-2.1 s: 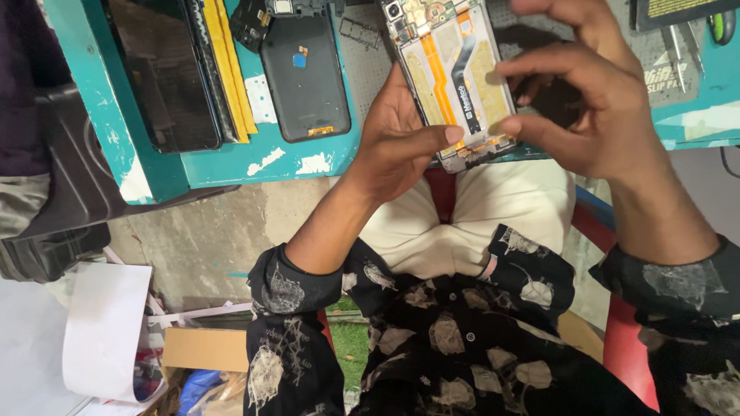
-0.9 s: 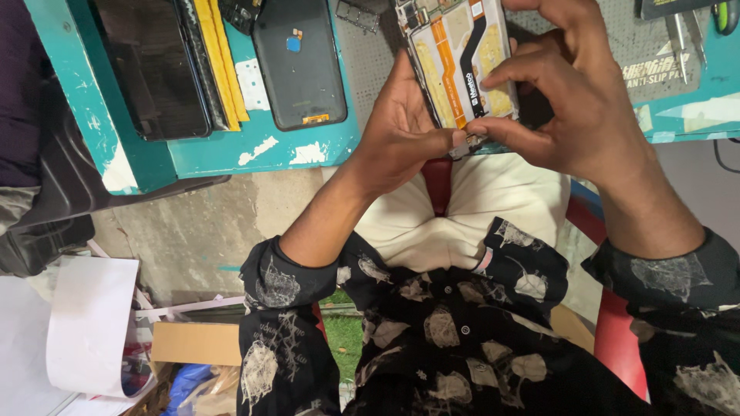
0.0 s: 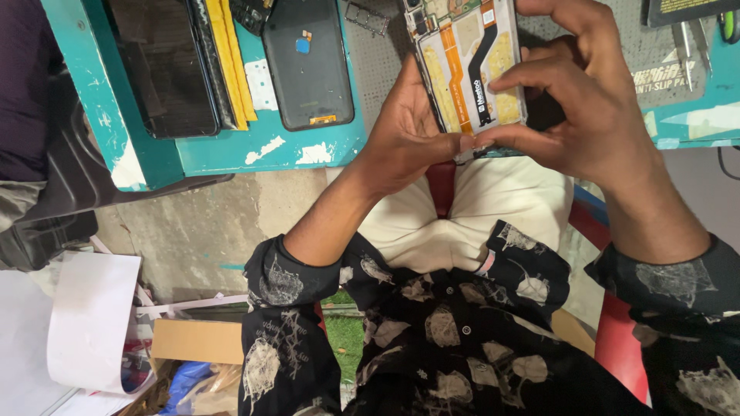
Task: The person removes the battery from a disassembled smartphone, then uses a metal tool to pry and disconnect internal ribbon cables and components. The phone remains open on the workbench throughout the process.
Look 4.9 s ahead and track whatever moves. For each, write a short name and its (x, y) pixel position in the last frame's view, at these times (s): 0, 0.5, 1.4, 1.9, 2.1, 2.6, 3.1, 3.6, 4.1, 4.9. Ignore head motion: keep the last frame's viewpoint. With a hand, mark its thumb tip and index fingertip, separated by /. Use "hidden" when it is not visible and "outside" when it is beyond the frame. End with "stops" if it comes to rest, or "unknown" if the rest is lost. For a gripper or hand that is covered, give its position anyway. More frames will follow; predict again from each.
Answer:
opened smartphone with exposed ribbon cables: (464, 53) (460, 60) (464, 62) (453, 58) (450, 60) (453, 59) (460, 59) stops
left hand: (472, 142)/(451, 43) (450, 93)/(457, 50) (430, 79)/(456, 55) (409, 68)/(448, 22) (404, 66)/(448, 15) (409, 67)/(451, 16) (415, 74)/(452, 28) (419, 75)/(454, 25) (438, 105)/(456, 32) (446, 101)/(452, 37)
right hand: (479, 135)/(503, 77) (481, 159)/(495, 86) (486, 156)/(496, 83) (484, 171)/(493, 156) (481, 168)/(495, 153) (482, 162)/(496, 151) (480, 156)/(481, 149) (484, 154)/(491, 148) (491, 137)/(492, 145) (483, 147)/(490, 146)

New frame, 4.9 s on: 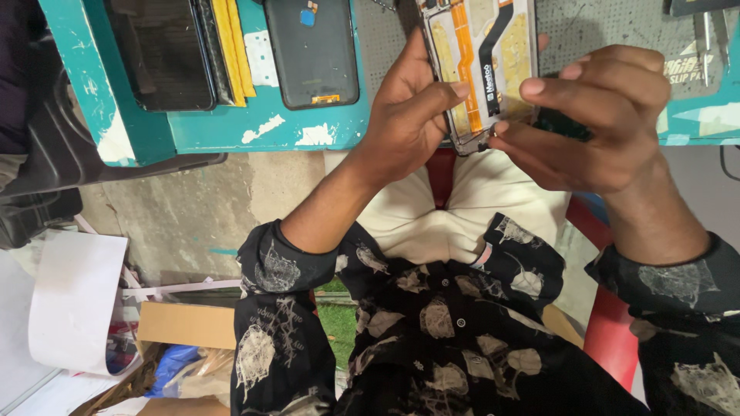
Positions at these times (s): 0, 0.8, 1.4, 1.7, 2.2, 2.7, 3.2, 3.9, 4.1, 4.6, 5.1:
opened smartphone with exposed ribbon cables: (479, 44) (482, 44) (435, 9) (432, 9) (430, 9) (429, 5) outside outside outside outside outside
left hand: (458, 87)/(467, 20) (464, 90)/(476, 17) (434, 53)/(435, 4) (429, 50)/(428, 3) (422, 49)/outside (367, 22)/outside (359, 42)/(387, 6) (370, 50)/(390, 13) (374, 53)/(394, 17) (367, 53)/(397, 18) (397, 69)/(412, 25)
right hand: (493, 137)/(502, 135) (497, 0)/outside (523, 133)/(504, 86) (502, 121)/(503, 80) (489, 104)/(497, 83) (475, 118)/(477, 78) (429, 91)/(437, 71) (444, 82)/(446, 66) (457, 90)/(456, 74) (452, 88)/(454, 76) (445, 86)/(451, 69)

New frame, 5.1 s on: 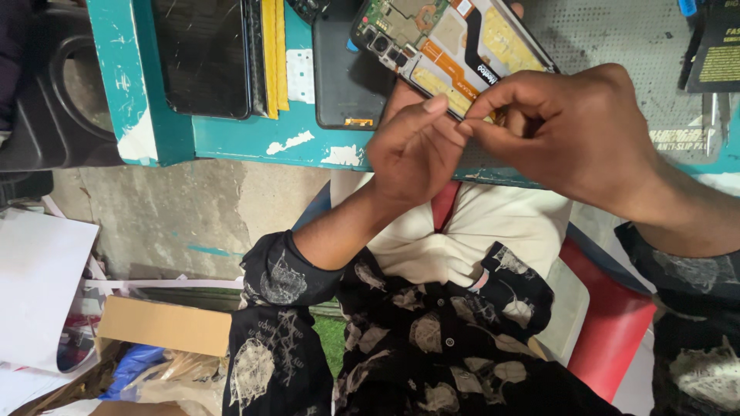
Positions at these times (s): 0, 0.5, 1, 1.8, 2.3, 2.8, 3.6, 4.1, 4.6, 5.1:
opened smartphone with exposed ribbon cables: (457, 43) (458, 43) (466, 46) (475, 52) (485, 55) (488, 58) (485, 58) (488, 59) outside outside
left hand: (431, 102)/(448, 64) (445, 100)/(457, 67) (447, 98)/(465, 74) (460, 112)/(480, 79) (463, 115)/(485, 80) (455, 127)/(480, 96) (463, 113)/(474, 95) (461, 98)/(477, 61) outside outside
right hand: (474, 125)/(482, 110) (473, 122)/(486, 106) (471, 122)/(486, 107) (471, 129)/(468, 108) (472, 128)/(467, 101) (471, 121)/(471, 98) (485, 104)/(481, 84) (548, 56)/(548, 37) outside outside

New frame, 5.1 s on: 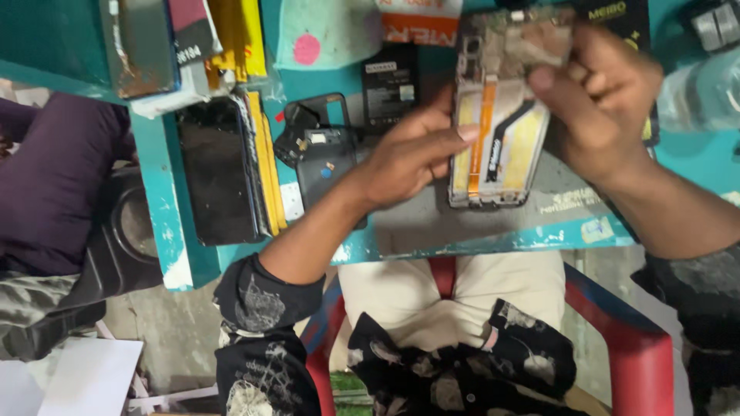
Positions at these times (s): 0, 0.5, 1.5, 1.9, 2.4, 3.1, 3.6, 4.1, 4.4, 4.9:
opened smartphone with exposed ribbon cables: (506, 110) (518, 106) (482, 101) (456, 82) (442, 79) (456, 63) (476, 92) (427, 69) (453, 85) (441, 78)
metal tweezers: (636, 188) (636, 188) (636, 188) (636, 188) (636, 188) (636, 188) (636, 188) (636, 188) (647, 198) (674, 206)
black tempered glass package: (619, 40) (619, 40) (619, 40) (619, 40) (619, 40) (619, 40) (619, 40) (641, 90) (637, 122) (568, 89)
left hand: (469, 127)/(482, 114) (461, 142)/(473, 85) (437, 116)/(440, 67) (411, 100)/(406, 56) (400, 99)/(388, 54) (414, 93)/(415, 47) (436, 103)/(443, 60) (391, 100)/(386, 39) (413, 93)/(419, 46) (400, 85)/(410, 44)
right hand: (545, 76)/(538, 61) (562, 79)/(557, 68) (527, 122)/(543, 82) (478, 195)/(486, 180) (556, 114)/(567, 96) (598, 96)/(597, 66) (608, 154)/(621, 127) (646, 84)/(657, 72) (633, 198)/(670, 191) (693, 205)/(690, 206)

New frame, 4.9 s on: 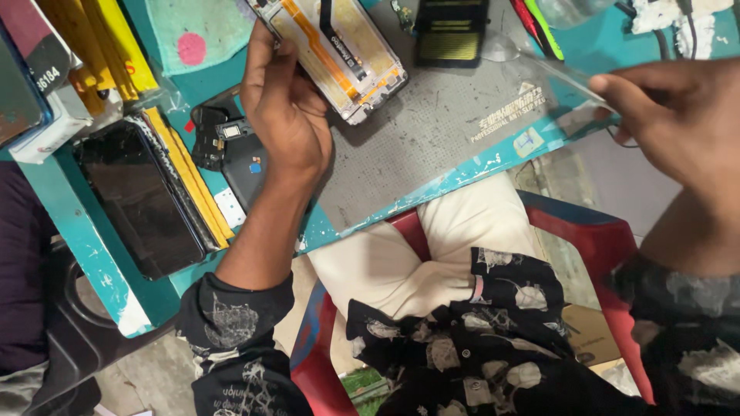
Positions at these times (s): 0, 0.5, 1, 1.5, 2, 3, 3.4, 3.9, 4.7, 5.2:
opened smartphone with exposed ribbon cables: (324, 32) (344, 38) (349, 33) (348, 27) (358, 30) (356, 24) (354, 19) stops
metal tweezers: (584, 87) (571, 86) (495, 94) (491, 83) (477, 86) (452, 47) (450, 37) (456, 44) (476, 4) (422, 118)
left hand: (284, 52)/(280, 8) (301, 55)/(285, 16) (300, 44)/(309, 27) (301, 48)/(293, 14) (304, 37)/(319, 39) (324, 51)/(302, 4) (328, 51)/(310, 7) (327, 50)/(307, 3) (322, 40)/(309, 4) (330, 43)/(313, 7)
right hand: (597, 78)/(597, 82) (599, 110)/(583, 109) (454, 119)/(446, 92) (444, 121)/(433, 88) (428, 124)/(418, 86) (398, 88)/(402, 51) (395, 82)/(400, 48) (396, 86)/(399, 50) (463, 18)/(450, 15) (394, 102)/(375, 84)

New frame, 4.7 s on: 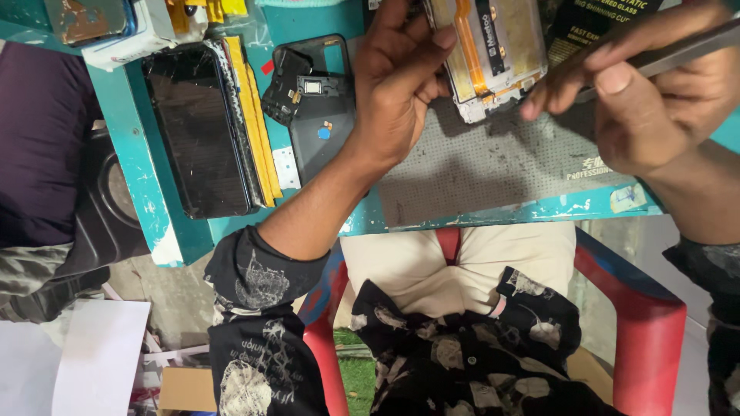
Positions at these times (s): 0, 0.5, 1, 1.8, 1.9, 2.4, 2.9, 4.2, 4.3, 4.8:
metal tweezers: (647, 67) (522, 163) (510, 159) (509, 159) (508, 158) (504, 161) (498, 167) (494, 166) stops
left hand: (443, 40)/outside (450, 47)/outside (449, 51)/outside (439, 42)/outside (438, 35)/outside (449, 32)/outside (429, 27)/(447, 20) (422, 28)/(443, 23) (421, 26)/(440, 22) (421, 24)/(437, 27)
right hand: (621, 75)/(604, 64) (494, 131)/(484, 109) (478, 129)/(472, 108) (480, 127)/(471, 105) (481, 129)/(472, 106) (480, 129)/(466, 108) (482, 134)/(463, 117) stops

